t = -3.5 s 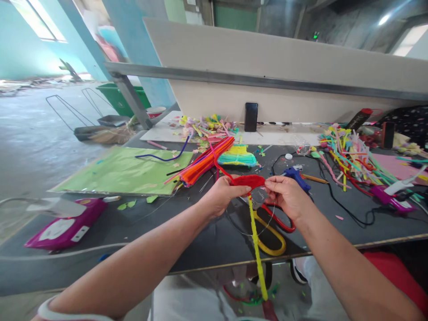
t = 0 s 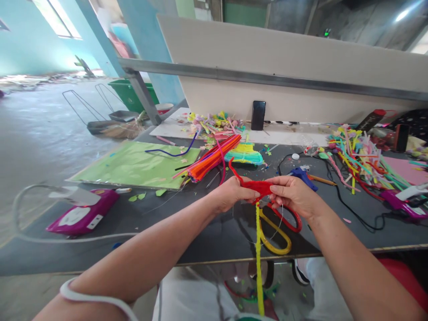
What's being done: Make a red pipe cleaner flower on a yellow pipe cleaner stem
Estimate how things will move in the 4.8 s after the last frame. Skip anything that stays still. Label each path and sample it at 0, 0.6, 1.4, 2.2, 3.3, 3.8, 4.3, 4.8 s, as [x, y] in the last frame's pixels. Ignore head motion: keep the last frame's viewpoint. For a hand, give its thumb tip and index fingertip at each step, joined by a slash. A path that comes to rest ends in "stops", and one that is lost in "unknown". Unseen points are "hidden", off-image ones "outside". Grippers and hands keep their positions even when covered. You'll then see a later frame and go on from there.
red pipe cleaner flower with yellow stem: [259, 189] [266, 181] [265, 187] [274, 171] [337, 194] [342, 246] [312, 318] [271, 311]
left hand: [260, 195]/[258, 194] [257, 184]/[255, 180] [259, 189]/[259, 189] [243, 164]/[243, 163] unknown
right hand: [271, 189]/[265, 183] [277, 181]/[274, 177] [270, 188]/[267, 184] [286, 174]/[284, 171] [365, 216]/[357, 200] [387, 290]/[367, 248] outside/[341, 299] outside/[292, 289]

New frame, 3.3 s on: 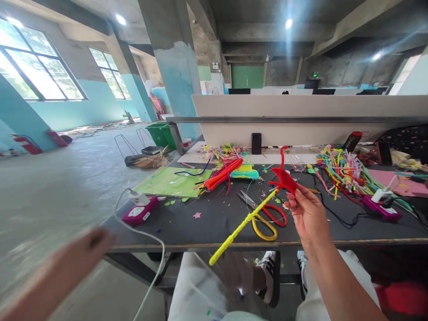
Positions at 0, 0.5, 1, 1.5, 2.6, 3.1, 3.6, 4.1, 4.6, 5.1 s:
red pipe cleaner flower with yellow stem: [283, 182] [281, 205] [262, 234] [246, 238] [238, 230] [239, 232] [241, 235] [242, 237] [241, 228] [244, 200]
right hand: [294, 191]/[295, 185] [296, 219]/[295, 207] [283, 241]/[279, 229] [262, 242]/[258, 231] [256, 231]/[257, 240] [255, 230]/[257, 239] [245, 240]/[246, 232] [245, 244]/[242, 228] [245, 232]/[242, 228] [262, 195]/[260, 200]

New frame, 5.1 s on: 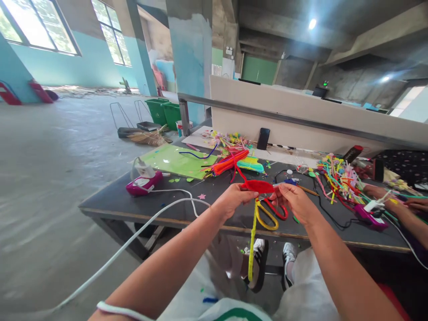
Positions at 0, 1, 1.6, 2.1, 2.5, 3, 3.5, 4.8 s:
red pipe cleaner flower with yellow stem: [259, 188] [267, 181] [271, 183] [270, 184] [270, 184] [270, 184] [271, 185] [274, 183]
left hand: [260, 195]/[262, 188] [270, 184]/[270, 185] [270, 186]/[271, 189] [269, 186]/[268, 190] [269, 186]/[266, 189] [270, 187]/[268, 191] [271, 189]/[271, 190] [266, 186]/[266, 186]
right hand: [278, 186]/[273, 191] [271, 183]/[270, 185] [271, 187]/[270, 187] [271, 187]/[269, 186] [286, 175]/[277, 183] [270, 188]/[268, 188] [270, 190]/[269, 189] [274, 188]/[273, 187]

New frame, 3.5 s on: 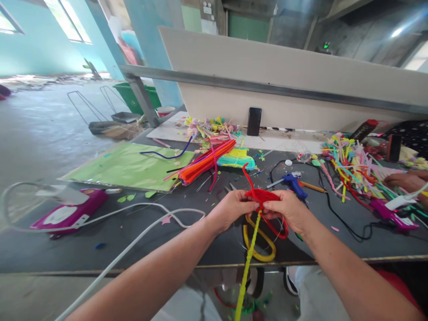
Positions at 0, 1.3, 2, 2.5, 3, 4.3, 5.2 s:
red pipe cleaner flower with yellow stem: [262, 197] [268, 193] [265, 193] [264, 196] [268, 191] [263, 209] [270, 207]
left hand: [262, 206]/[263, 205] [255, 200]/[256, 199] [258, 198]/[257, 195] [253, 188]/[252, 186] [261, 204]/[261, 205] [268, 222]/[261, 227] [265, 212]/[263, 203]
right hand: [262, 205]/[260, 202] [268, 199]/[267, 197] [263, 200]/[261, 198] [262, 204]/[261, 204] [267, 196]/[266, 198] [265, 217]/[263, 219] [268, 216]/[267, 213]

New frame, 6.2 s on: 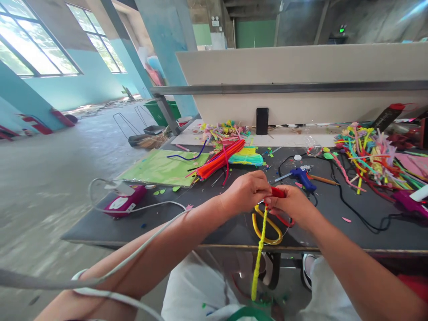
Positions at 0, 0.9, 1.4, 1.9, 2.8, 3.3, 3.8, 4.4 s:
red pipe cleaner flower with yellow stem: [274, 193] [268, 194] [278, 179] [270, 185] [267, 190] stops
left hand: [270, 193]/[271, 198] [249, 191]/[248, 193] [252, 192]/[256, 184] [262, 176]/[259, 182] [257, 184]/[254, 189] [253, 186]/[249, 192] [248, 192]/[249, 187] [251, 189]/[254, 189]
right hand: [264, 201]/[266, 199] [264, 198]/[267, 200] [279, 183]/[279, 185] [269, 191]/[270, 193] [266, 194]/[266, 198] [263, 198]/[263, 200] [268, 194]/[267, 198] [266, 195]/[265, 197]

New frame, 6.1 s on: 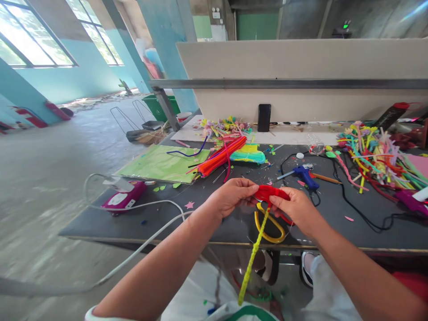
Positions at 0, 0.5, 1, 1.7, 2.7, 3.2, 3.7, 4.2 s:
red pipe cleaner flower with yellow stem: [270, 193] [271, 192] [272, 193] [264, 181] [262, 179] [271, 187] stops
left hand: [263, 187]/[260, 192] [261, 184]/[260, 188] [265, 187]/[260, 193] [255, 178]/[251, 187] [252, 178]/[249, 185] [261, 183]/[260, 191] [261, 186]/[259, 185] [259, 192]/[260, 187]
right hand: [268, 197]/[270, 202] [271, 194]/[271, 199] [272, 193]/[270, 197] [278, 186]/[275, 183] [281, 187]/[277, 184] [273, 188]/[270, 186] [275, 188]/[273, 187] [274, 191]/[272, 191]

